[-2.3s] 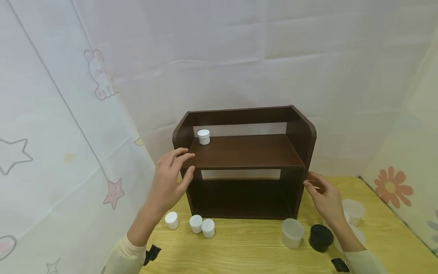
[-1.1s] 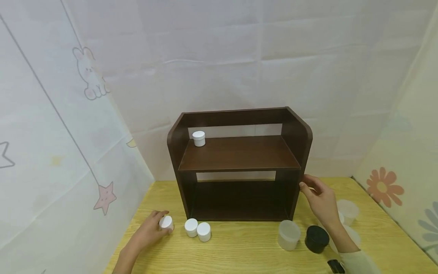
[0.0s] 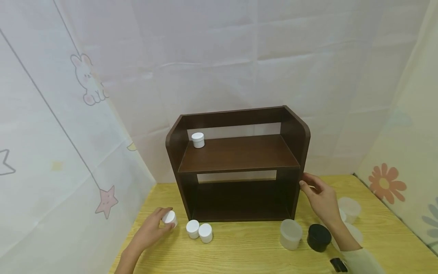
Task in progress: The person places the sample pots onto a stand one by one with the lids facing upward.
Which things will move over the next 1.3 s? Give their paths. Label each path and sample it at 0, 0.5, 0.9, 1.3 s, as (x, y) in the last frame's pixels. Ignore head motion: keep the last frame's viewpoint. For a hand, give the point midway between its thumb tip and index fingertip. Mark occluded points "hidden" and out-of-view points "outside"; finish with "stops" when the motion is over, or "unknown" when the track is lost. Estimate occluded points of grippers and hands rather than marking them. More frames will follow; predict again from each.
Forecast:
small white sample pot: (170, 219) (181, 205) (190, 187) (204, 156)
left hand: (177, 218) (188, 204) (197, 186) (210, 155)

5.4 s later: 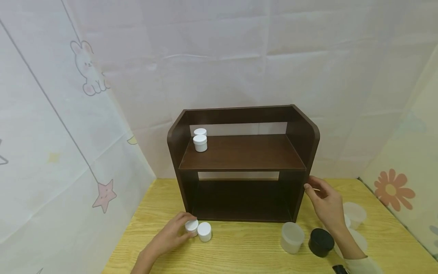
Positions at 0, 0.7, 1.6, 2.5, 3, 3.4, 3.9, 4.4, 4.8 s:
small white sample pot: (192, 227) (192, 224) (199, 193) (203, 150) (199, 150) stops
left hand: (199, 228) (198, 225) (204, 195) (208, 149) (205, 149) (205, 149) (202, 162) (213, 210) (211, 223)

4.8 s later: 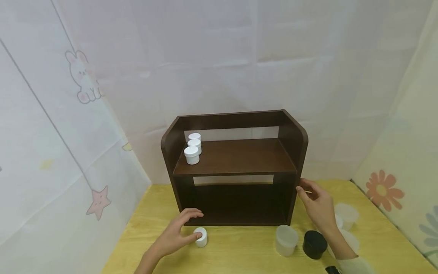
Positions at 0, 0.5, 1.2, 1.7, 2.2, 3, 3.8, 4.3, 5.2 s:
small white sample pot: (201, 237) (201, 237) (200, 237) (200, 236) (203, 228) (186, 187) (185, 165) stops
left hand: (206, 226) (205, 241) (204, 241) (204, 239) (207, 231) (189, 190) (190, 167) (190, 164) (171, 172)

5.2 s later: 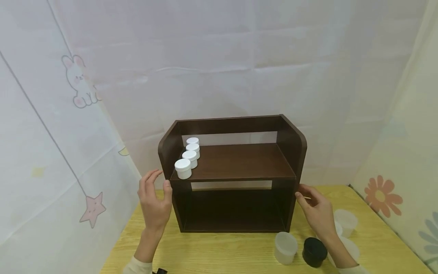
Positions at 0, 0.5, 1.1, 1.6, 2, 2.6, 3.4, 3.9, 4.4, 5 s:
translucent plastic pot: (286, 248) (286, 248) (286, 248) (286, 248) (286, 248) (286, 248) (286, 248) (285, 247) (284, 247) (280, 229)
right hand: (302, 190) (302, 190) (302, 190) (305, 187) (306, 190) (296, 208) (282, 241) (285, 245) (283, 245) (278, 223)

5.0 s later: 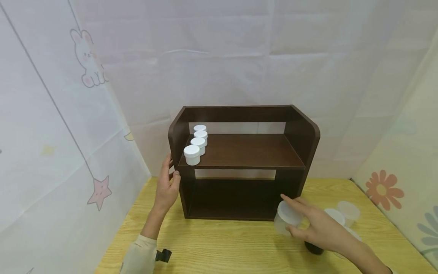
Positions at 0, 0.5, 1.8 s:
translucent plastic pot: (288, 218) (281, 181) (270, 131)
right hand: (287, 212) (282, 176) (275, 126)

